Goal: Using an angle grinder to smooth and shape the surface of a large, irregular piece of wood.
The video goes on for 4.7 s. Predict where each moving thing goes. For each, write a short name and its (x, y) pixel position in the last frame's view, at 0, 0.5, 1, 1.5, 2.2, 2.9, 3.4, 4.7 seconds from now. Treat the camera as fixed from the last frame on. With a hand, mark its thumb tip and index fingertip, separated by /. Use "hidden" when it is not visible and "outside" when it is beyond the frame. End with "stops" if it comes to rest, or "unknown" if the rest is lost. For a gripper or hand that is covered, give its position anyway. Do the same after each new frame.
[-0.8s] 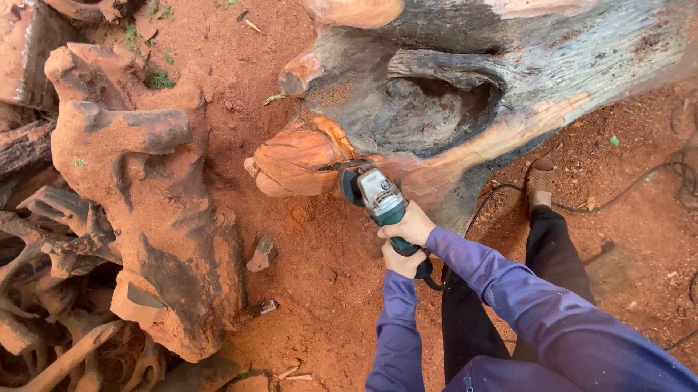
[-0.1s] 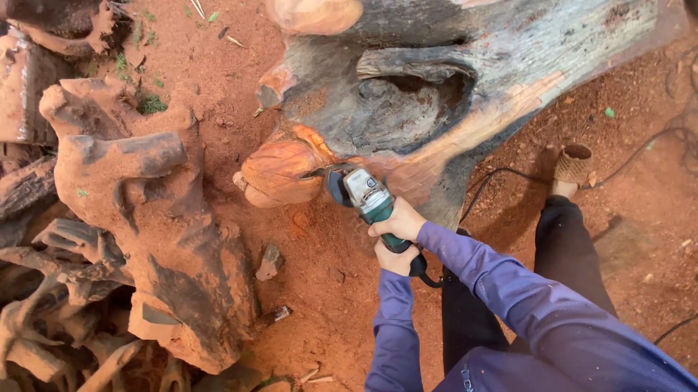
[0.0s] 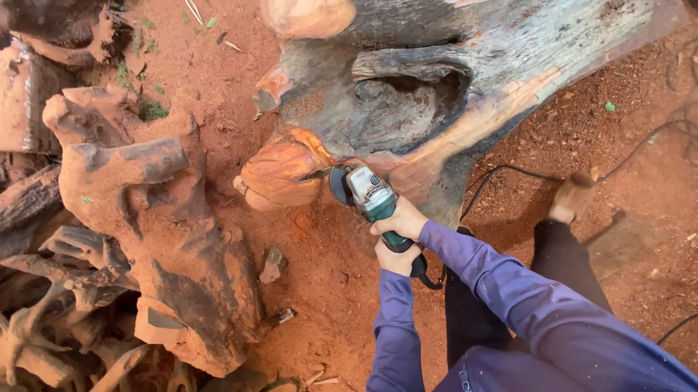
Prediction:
teal and silver angle grinder: (378, 205) (386, 203) (405, 198) (435, 190) (509, 151) (460, 185) (407, 218) (485, 179)
left hand: (423, 243)/(404, 231) (429, 248)/(410, 235) (447, 245)/(428, 231) (475, 240)/(457, 228) (549, 208)/(528, 193) (504, 232)/(483, 218) (452, 254)/(435, 243) (526, 220)/(505, 209)
right hand: (370, 230)/(375, 213) (372, 226)/(378, 207) (392, 226)/(399, 211) (421, 216)/(426, 210) (489, 177)/(498, 163) (448, 218)/(451, 199) (399, 249)/(405, 232) (486, 204)/(483, 199)

